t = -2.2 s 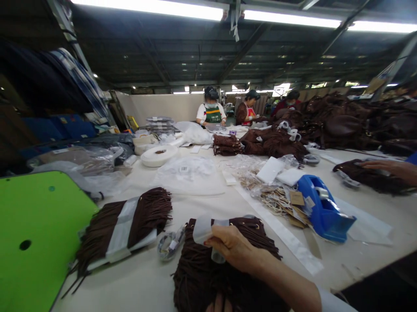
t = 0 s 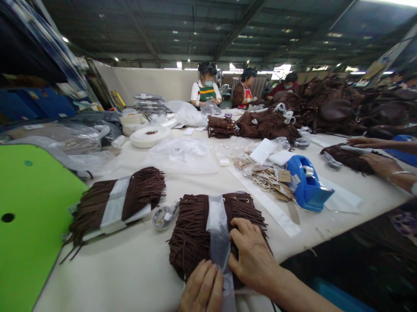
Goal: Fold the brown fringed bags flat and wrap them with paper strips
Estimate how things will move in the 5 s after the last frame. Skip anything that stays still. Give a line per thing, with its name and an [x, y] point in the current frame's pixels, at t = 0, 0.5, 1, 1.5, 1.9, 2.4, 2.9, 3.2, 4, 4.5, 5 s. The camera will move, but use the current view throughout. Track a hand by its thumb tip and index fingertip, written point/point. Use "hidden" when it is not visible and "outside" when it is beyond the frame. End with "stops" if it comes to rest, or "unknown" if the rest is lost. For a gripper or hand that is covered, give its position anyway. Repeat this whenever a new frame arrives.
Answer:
brown fringed bag: [218, 237] [221, 240] [220, 239] [220, 240] [220, 235] [211, 214] [209, 217] [212, 217] stops
translucent white paper strip: [218, 234] [221, 237] [220, 237] [220, 237] [219, 234] [211, 214] [210, 205] [202, 164] [209, 230] [213, 219] [214, 220]
left hand: [219, 290]/[223, 275] [215, 287]/[222, 274] [215, 287]/[222, 275] [214, 284]/[221, 275] [214, 294]/[222, 276] [209, 256]/[216, 245] [207, 255]/[213, 237] [213, 257]/[220, 239] [208, 260]/[214, 243] [207, 257]/[219, 241] [206, 259]/[221, 246]
right hand: [235, 252]/[229, 242] [274, 256]/[270, 241] [275, 262]/[273, 265] [253, 225]/[258, 232] [242, 293]/[228, 285] [225, 252]/[214, 247] [227, 216]/[218, 218] [210, 158]/[210, 162] [227, 279]/[214, 275] [236, 293]/[223, 290] [234, 285]/[221, 283]

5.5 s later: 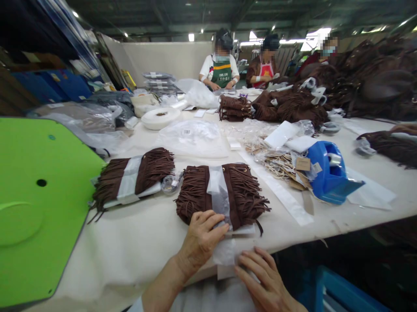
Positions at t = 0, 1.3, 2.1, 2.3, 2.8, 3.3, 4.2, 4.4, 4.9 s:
left hand: [224, 231]/[228, 227] [222, 238]/[229, 229] [207, 242]/[215, 206] [203, 233]/[221, 214] [219, 232]/[229, 224] [221, 236]/[228, 225] [222, 235]/[225, 231] [223, 237]/[226, 232] [219, 253]/[228, 232]
right hand: [251, 274]/[235, 269] [235, 288]/[226, 282] [230, 225]/[223, 227] [232, 280]/[223, 277] [226, 292]/[225, 294] [228, 294]/[224, 297] [231, 299]/[226, 298] [232, 301]/[226, 295] [233, 263]/[226, 262]

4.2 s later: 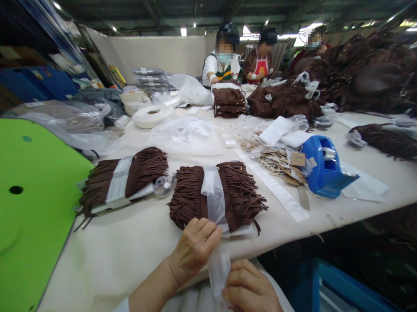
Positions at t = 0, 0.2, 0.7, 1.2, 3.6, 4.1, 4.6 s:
brown fringed bag: [215, 197] [215, 198] [214, 198] [212, 192] [212, 196] [205, 201] [207, 200]
translucent white paper strip: [216, 206] [215, 208] [214, 208] [211, 193] [214, 193] [206, 197] [207, 198]
left hand: [219, 236]/[222, 232] [219, 239]/[223, 233] [216, 256]/[224, 233] [206, 227]/[212, 211] [205, 231]/[221, 222] [207, 231]/[216, 219] [207, 232]/[216, 219]
right hand: [228, 306]/[223, 303] [229, 308]/[223, 301] [229, 267]/[222, 267] [215, 204]/[219, 211] [322, 202]/[322, 210] [217, 203]/[221, 206] [213, 194]/[218, 186]

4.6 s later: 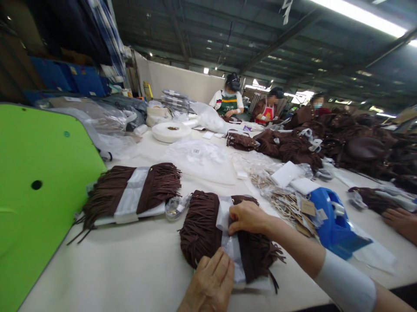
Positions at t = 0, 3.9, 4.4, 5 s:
brown fringed bag: [228, 237] [230, 223] stops
translucent white paper strip: [228, 234] [229, 197] stops
brown hang tag with string: hidden [332, 191] [287, 203] [236, 217]
right hand: [230, 229]/[235, 221] [346, 169]/[341, 177] [295, 180]/[291, 189] [236, 226]/[227, 198]

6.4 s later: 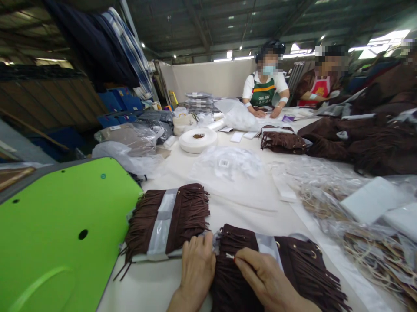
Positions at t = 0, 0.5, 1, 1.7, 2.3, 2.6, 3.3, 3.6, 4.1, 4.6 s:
brown fringed bag: [274, 270] [271, 268] [274, 261] [262, 258] [260, 262] [259, 262] stops
coiled plastic-wrapped strap: [210, 238] [218, 213] [222, 205] stops
brown hang tag with string: [231, 257] [239, 223] [229, 239] [231, 217] [227, 218] [227, 219] [227, 220] [226, 221] stops
left hand: [206, 250]/[212, 240] [221, 208]/[222, 212] [223, 222]/[227, 229] [228, 220]/[227, 223] [227, 222]/[226, 222] [226, 222]/[226, 222] [223, 223]/[226, 223] [222, 225]/[226, 223] [219, 225]/[226, 225] [217, 226]/[223, 224]
right hand: [235, 259]/[236, 275] [243, 224]/[243, 236] [235, 239]/[236, 248] [236, 218]/[237, 228] [234, 219]/[235, 225] [232, 220]/[234, 226] [231, 218]/[230, 223] [229, 218]/[230, 224] [227, 218]/[229, 225] [227, 225]/[222, 225]

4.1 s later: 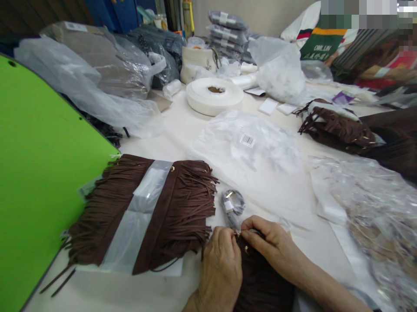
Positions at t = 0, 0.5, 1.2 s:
left hand: [227, 238]/[238, 241] [223, 239]/[234, 238] [224, 235]/[225, 229]
right hand: [242, 230]/[242, 238] [240, 242]/[230, 237] [242, 232]/[235, 238]

